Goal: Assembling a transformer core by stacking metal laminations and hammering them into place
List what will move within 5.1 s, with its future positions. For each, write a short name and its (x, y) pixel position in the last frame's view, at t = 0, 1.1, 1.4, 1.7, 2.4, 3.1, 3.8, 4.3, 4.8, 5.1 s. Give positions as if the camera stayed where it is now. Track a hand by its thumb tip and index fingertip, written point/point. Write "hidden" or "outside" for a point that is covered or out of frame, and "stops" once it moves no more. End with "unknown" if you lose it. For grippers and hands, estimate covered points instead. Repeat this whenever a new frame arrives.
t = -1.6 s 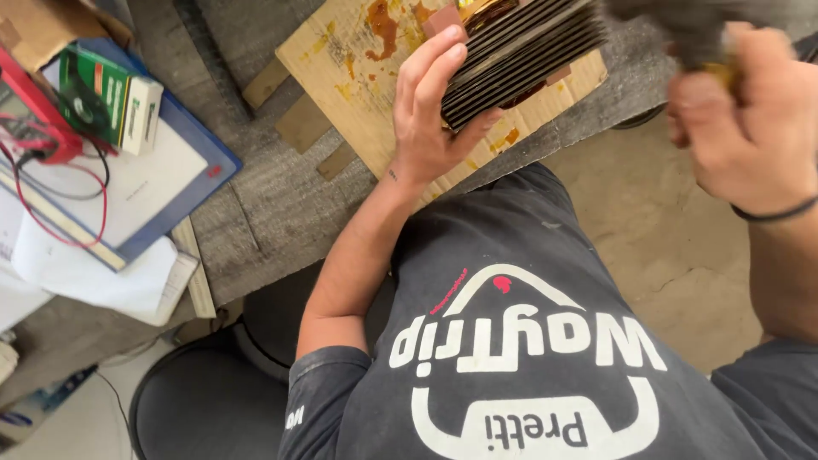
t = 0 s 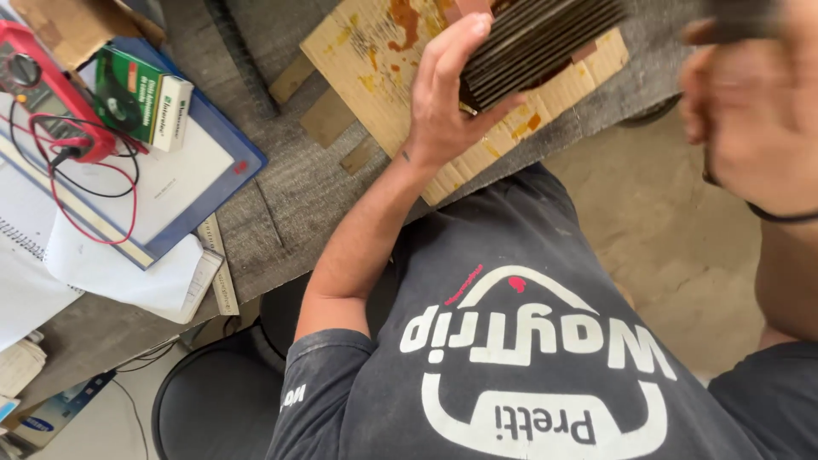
ball-peen hammer with worn yellow handle: (741, 45) (657, 37) (612, 32) (733, 40) (652, 100) (660, 69) outside (734, 38) (647, 10) (711, 48)
laminated transformer core with coil: (537, 38) (518, 40) (511, 39) (530, 28) (545, 6) (536, 13) (537, 4) (520, 11) stops
left hand: (524, 89)/(478, 28) (522, 86)/(472, 18) (523, 86)/(470, 19) (521, 83)/(468, 21) (519, 61)/(513, 4) (516, 82)/outside (525, 69)/outside (518, 71)/(458, 13) (516, 69)/(470, 17) (516, 72)/(462, 19)
right hand: (726, 46)/(696, 35) (649, 50)/(665, 50) (675, 37)/(662, 45) (726, 44)/(692, 33) (629, 117)/(658, 68) (632, 41)/(652, 22) outside (720, 65)/(680, 51) (652, 47)/(646, 37) (711, 50)/(662, 65)

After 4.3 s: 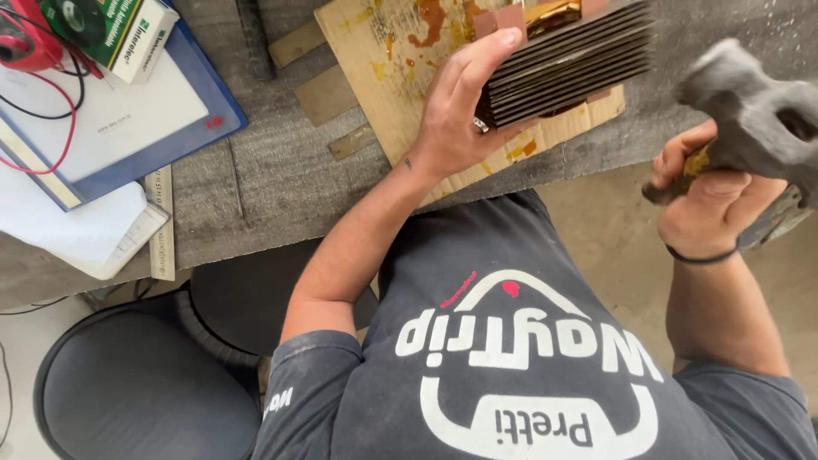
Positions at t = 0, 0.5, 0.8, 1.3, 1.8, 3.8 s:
ball-peen hammer with worn yellow handle: (729, 141) (667, 93) (708, 142) (598, 132) (720, 102) hidden
laminated transformer core with coil: (562, 57) (564, 62) (566, 56) (575, 58) (572, 59) (540, 56)
right hand: (716, 161)/(678, 135) (665, 128)/(656, 115) (708, 145)/(662, 143) (595, 152)/(598, 133) (707, 115)/(677, 131) (621, 108)/(624, 30)

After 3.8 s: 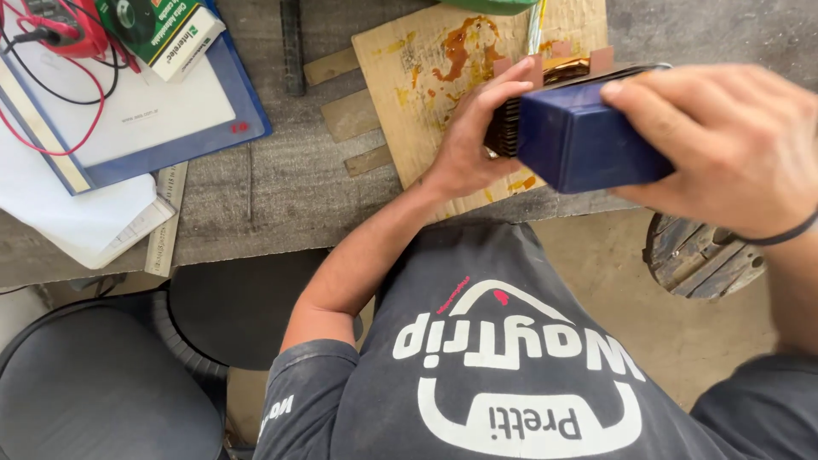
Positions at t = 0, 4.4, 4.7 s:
dark blue box: (607, 134) hidden outside
left hand: (540, 150)/(530, 85) (525, 157)/(508, 89) (494, 169)/(471, 94)

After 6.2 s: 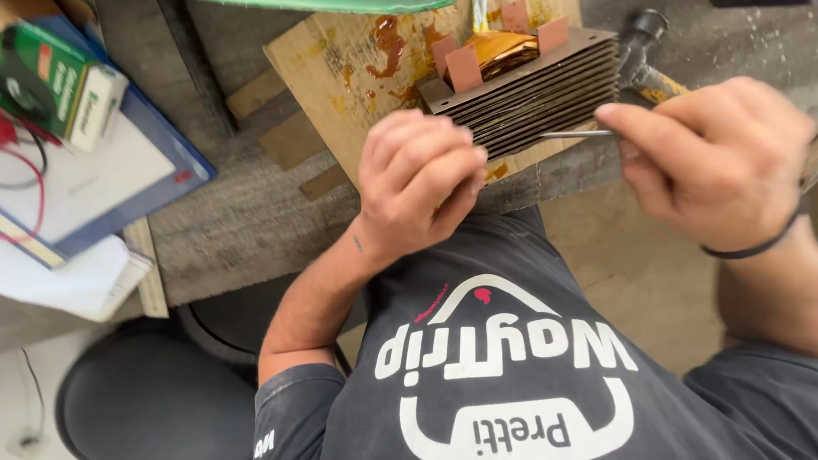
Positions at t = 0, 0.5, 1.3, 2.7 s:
thin metal rod: (591, 133) (579, 97) (581, 100) (577, 115)
left hand: (482, 174)/(481, 150) (514, 148)/(489, 87) (515, 148)/(491, 77) (514, 149)/(493, 82)
right hand: (622, 139)/(604, 111) (589, 96)/(601, 73) (593, 100)/(615, 89) (589, 113)/(644, 146)

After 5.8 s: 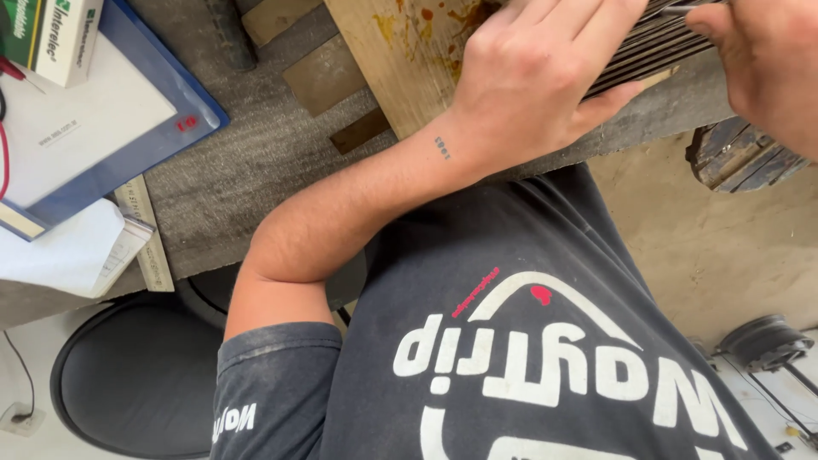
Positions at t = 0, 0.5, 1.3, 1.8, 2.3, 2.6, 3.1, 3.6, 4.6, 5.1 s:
laminated transformer core with coil: (639, 32) (639, 32) (639, 32) (631, 46) (659, 27) (651, 38) (631, 45) (633, 45) (638, 53) (655, 41)
thin metal rod: hidden (700, 25) (701, 33) (682, 37) (649, 90) (728, 45) (697, 41) (683, 43) (677, 33) (685, 43)
left hand: (643, 74)/outside (656, 71)/outside (657, 75)/outside (621, 115)/outside (584, 118)/outside (597, 123)/outside (588, 90)/outside (585, 85)/outside (586, 85)/outside (602, 87)/outside

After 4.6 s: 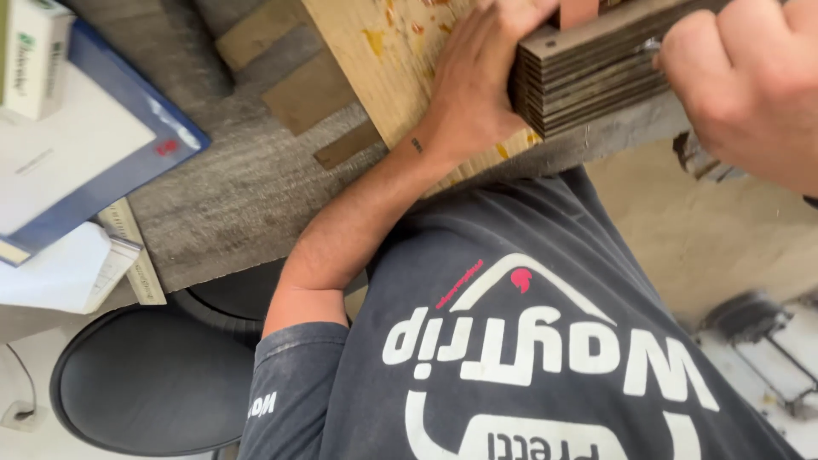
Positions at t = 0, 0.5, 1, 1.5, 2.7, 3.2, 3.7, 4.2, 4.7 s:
laminated transformer core with coil: (620, 54) (631, 42) (600, 66) (644, 37) (620, 44) (624, 39) (643, 32) (686, 33) (703, 23)
thin metal rod: (653, 46) (665, 53) hidden hidden (640, 39) hidden hidden hidden outside
left hand: (565, 93)/(546, 7) (581, 96)/outside (568, 105)/(545, 20) (578, 90)/outside (575, 89)/(557, 4) (578, 87)/(562, 2) (564, 64)/outside (605, 116)/(565, 30) (619, 66)/(600, 34)
right hand: (688, 27)/(726, 91) (711, 51)/(714, 52) (659, 64)/(686, 39) unknown

